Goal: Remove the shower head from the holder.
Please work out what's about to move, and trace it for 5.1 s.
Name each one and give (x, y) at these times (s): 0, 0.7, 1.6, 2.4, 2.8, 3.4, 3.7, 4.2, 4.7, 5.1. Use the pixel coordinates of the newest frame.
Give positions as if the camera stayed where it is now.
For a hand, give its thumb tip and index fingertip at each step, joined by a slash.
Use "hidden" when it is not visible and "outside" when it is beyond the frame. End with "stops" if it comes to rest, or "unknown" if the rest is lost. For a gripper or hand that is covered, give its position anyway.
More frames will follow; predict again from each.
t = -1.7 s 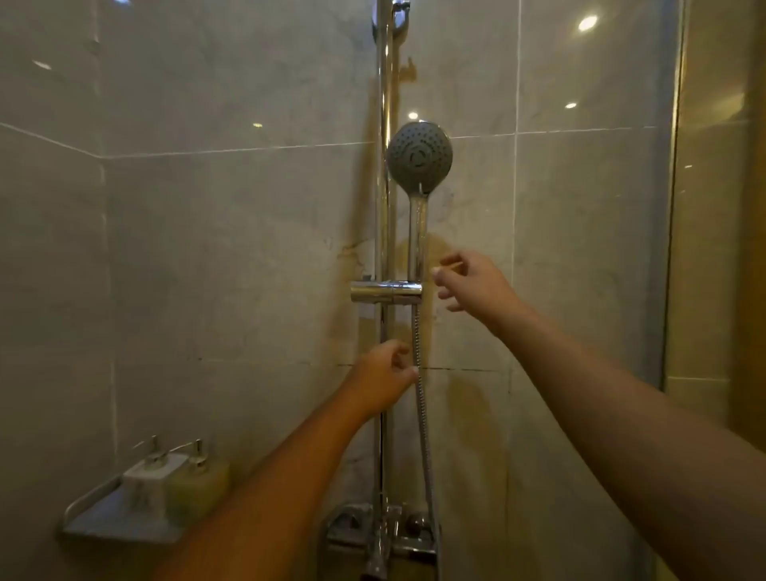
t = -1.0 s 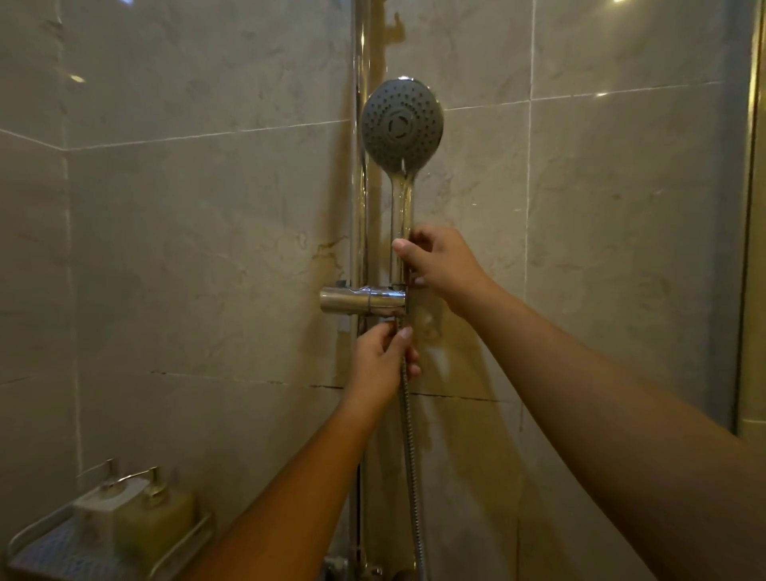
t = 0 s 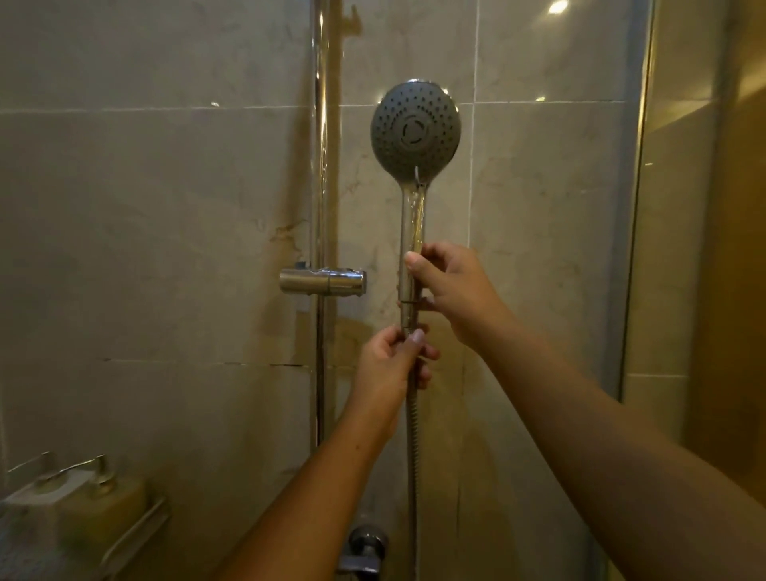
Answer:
chrome handheld shower head: (414, 176) (376, 423) (435, 547) (395, 560) (378, 522) (414, 511) (426, 498) (440, 528) (420, 517) (400, 517)
flexible metal shower hose: (414, 455) outside outside outside outside outside outside outside outside outside
left hand: (418, 333)/(429, 329) outside outside outside outside outside outside outside outside outside
right hand: (408, 255)/(403, 265) (363, 465)/(364, 458) (385, 571)/outside (357, 564)/(374, 579) (357, 533)/(358, 541) (361, 498)/(380, 527) (376, 500)/(378, 506) (390, 506)/(400, 533) (378, 524)/(390, 531) (386, 506)/(393, 527)

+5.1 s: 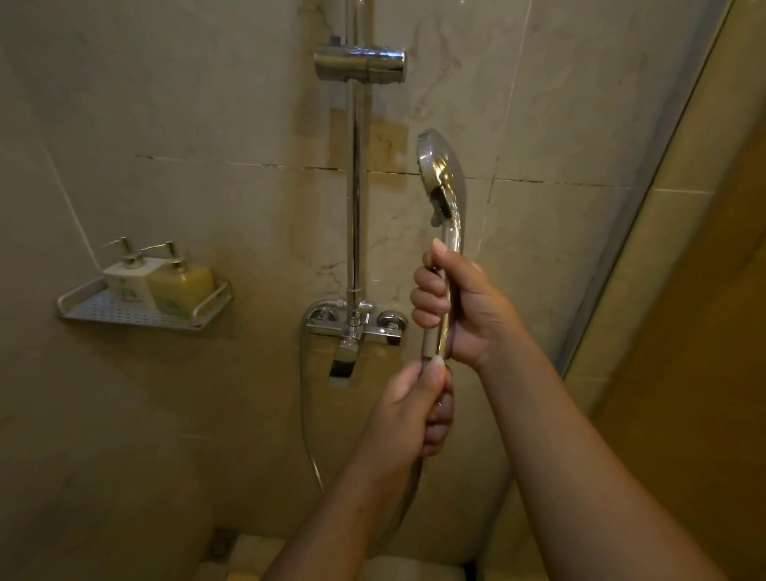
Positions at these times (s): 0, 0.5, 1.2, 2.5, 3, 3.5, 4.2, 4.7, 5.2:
chrome handheld shower head: (450, 216) (427, 229) (463, 215) (434, 212) (436, 187) (450, 204) (444, 197) (440, 183) (435, 190)
flexible metal shower hose: (409, 494) (390, 505) (405, 506) (379, 483) (395, 466) (384, 465) (388, 479) (383, 474) (380, 470)
left hand: (446, 355)/(448, 383) (429, 368)/(423, 392) (439, 363)/(441, 389) (427, 347)/(426, 370) (426, 331)/(429, 354) (435, 339)/(432, 361) (425, 332)/(428, 354) (423, 325)/(421, 354) (425, 336)/(420, 360)
right hand: (427, 245)/(431, 263) (388, 281)/(405, 280) (416, 246)/(402, 252) (391, 246)/(403, 250) (405, 214)/(416, 237) (406, 242)/(419, 249) (391, 237)/(408, 240) (398, 208)/(397, 234) (396, 215)/(411, 233)

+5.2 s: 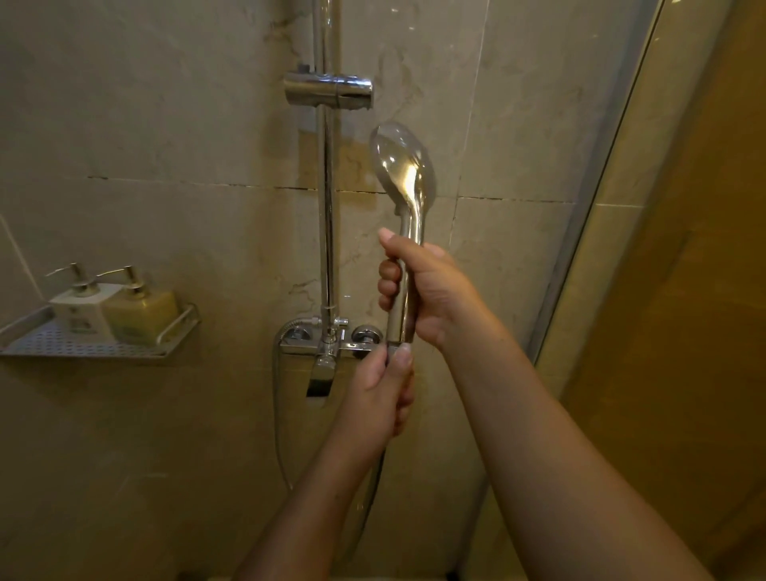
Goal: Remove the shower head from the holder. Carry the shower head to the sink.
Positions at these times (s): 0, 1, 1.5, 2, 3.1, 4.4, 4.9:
chrome handheld shower head: (412, 211) (423, 195) (465, 191) (424, 204) (423, 31) (389, 11) (403, 20)
flexible metal shower hose: (375, 485) (372, 475) (384, 457) (378, 385) (371, 232) stops
left hand: (409, 349)/(406, 373) (408, 341)/(407, 365) (411, 334)/(405, 353) (400, 282)/(405, 247) (387, 125)/(398, 146) (371, 142)/(382, 164) (378, 154)/(383, 160)
right hand: (376, 235)/(391, 251) (414, 228)/(398, 239) (446, 206)/(427, 220) (389, 260)/(401, 248) (385, 81)/(390, 78) (366, 56)/(372, 64) (377, 55)/(379, 64)

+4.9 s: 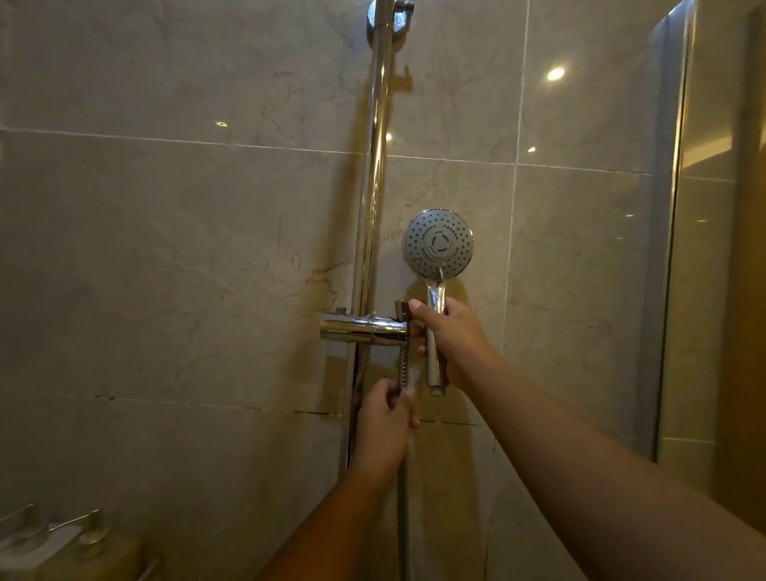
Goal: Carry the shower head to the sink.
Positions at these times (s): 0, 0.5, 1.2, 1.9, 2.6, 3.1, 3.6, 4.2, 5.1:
chrome handheld shower head: (437, 276) (441, 284) (474, 369) (532, 557) outside hidden hidden hidden hidden
flexible metal shower hose: (403, 485) (403, 487) (411, 441) (411, 441) (411, 441) hidden hidden hidden hidden
left hand: (410, 387)/(415, 393) (416, 386)/(412, 376) (420, 478)/(408, 465) outside unknown
right hand: (412, 301)/(413, 307) (415, 308)/(416, 311) (464, 383)/(444, 398) outside outside unknown

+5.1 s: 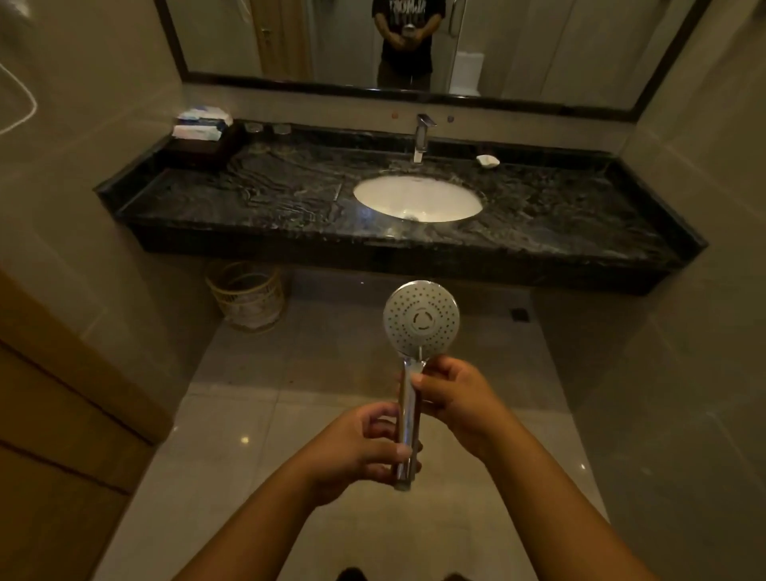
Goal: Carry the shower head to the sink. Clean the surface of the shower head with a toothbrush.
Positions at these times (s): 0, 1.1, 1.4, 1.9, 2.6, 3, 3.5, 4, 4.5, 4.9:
chrome handheld shower head: (415, 356) (418, 176) (394, 165) (345, 159) (316, 176) (323, 173) (349, 163) (358, 155) (358, 157) (360, 162)
clear plastic toothbrush: (339, 193) (339, 193) (339, 193) (339, 193) (339, 193) (351, 188) (373, 153) (385, 145) (368, 156) (381, 152)
left hand: (405, 454)/(410, 418) (421, 202)/(420, 198) (398, 178)/(399, 179) (346, 163)/(350, 167) (321, 182)/(323, 180) (328, 178)/(330, 178) (353, 166)/(355, 170) (360, 156)/(362, 159) (359, 158)/(362, 164) (362, 162)/(364, 167)
right hand: (415, 379)/(408, 362) (417, 185)/(413, 185) (393, 170)/(391, 176) (346, 162)/(342, 165) (332, 182)/(343, 189) (346, 181)/(347, 185) (377, 150)/(368, 154) (386, 141)/(384, 152) (370, 149)/(375, 161) (381, 145)/(387, 159)

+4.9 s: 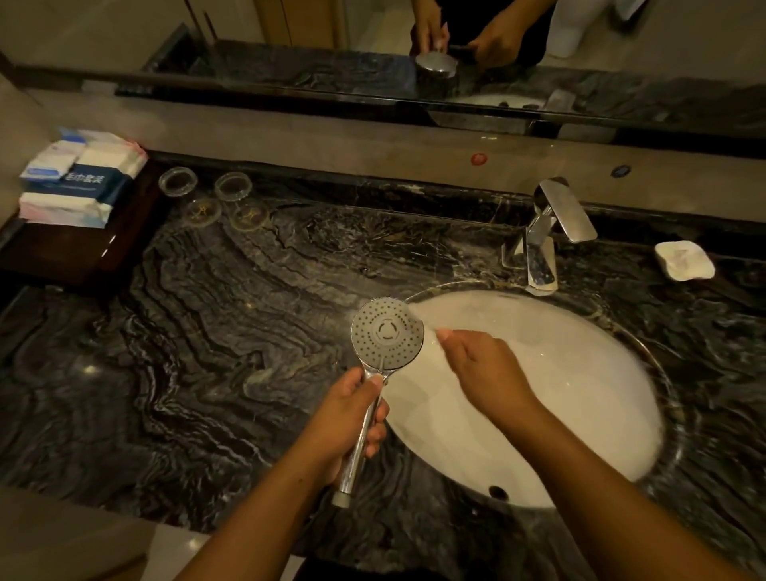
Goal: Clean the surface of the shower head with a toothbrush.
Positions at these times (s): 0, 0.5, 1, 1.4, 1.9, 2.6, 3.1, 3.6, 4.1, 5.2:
chrome handheld shower head: (378, 371) (392, 374) (399, 360) (407, 364) (402, 369) (396, 362) (406, 351) (407, 349) (402, 356) (393, 374)
clear plastic toothbrush: (436, 332) (438, 335) (450, 321) (449, 314) (441, 310) (429, 338) (412, 361) (420, 353) (423, 358) (461, 340)
left hand: (383, 377)/(387, 387) (396, 378)/(399, 390) (403, 368)/(409, 374) (411, 370)/(412, 379) (406, 373)/(411, 377) (400, 367)/(405, 374) (407, 365)/(412, 377) (409, 359)/(413, 371) (405, 366)/(410, 377) (396, 381)/(402, 393)
right hand: (438, 327)/(449, 368) (442, 327)/(446, 366) (455, 316)/(454, 354) (451, 310)/(446, 333) (442, 308)/(439, 329) (433, 334)/(433, 364) (416, 358)/(417, 386) (425, 353)/(427, 381) (427, 357)/(438, 392) (464, 339)/(472, 376)

